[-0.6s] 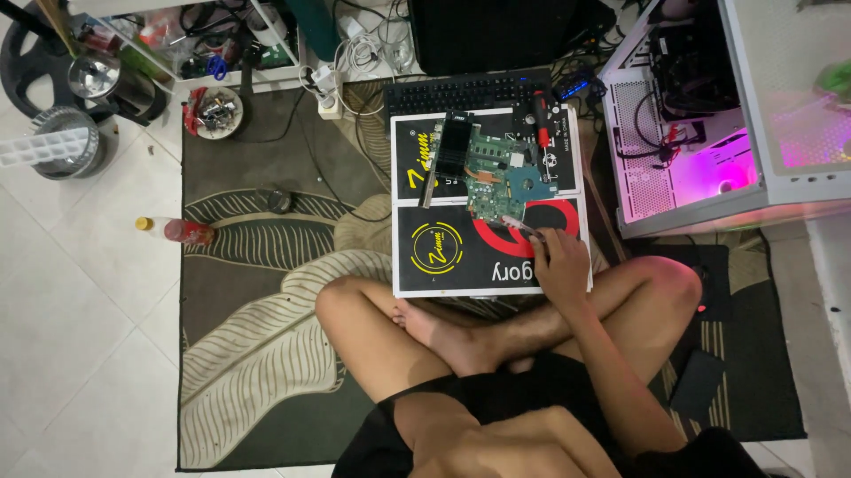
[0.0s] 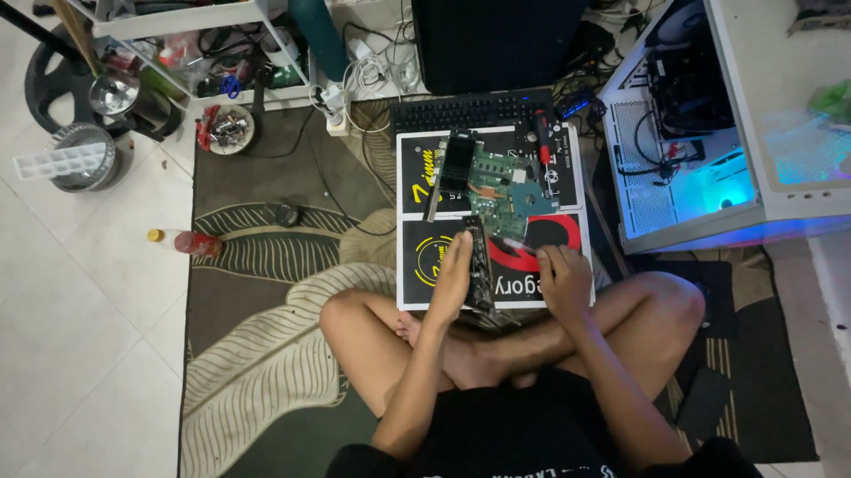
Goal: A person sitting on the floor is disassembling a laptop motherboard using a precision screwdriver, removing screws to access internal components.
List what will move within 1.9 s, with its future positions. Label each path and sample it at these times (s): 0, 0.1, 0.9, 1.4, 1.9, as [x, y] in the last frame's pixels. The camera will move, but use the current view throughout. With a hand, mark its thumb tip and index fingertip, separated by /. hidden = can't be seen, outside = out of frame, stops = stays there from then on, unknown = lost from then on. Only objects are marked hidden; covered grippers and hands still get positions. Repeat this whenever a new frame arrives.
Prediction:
small toothbrush-like tool: [524, 248] [526, 248] [533, 251] [526, 251] [515, 267]
left hand: [473, 226]/[471, 231] [473, 227]/[470, 235] [474, 237]/[477, 249] [487, 237]/[490, 240] [489, 236]/[494, 250]

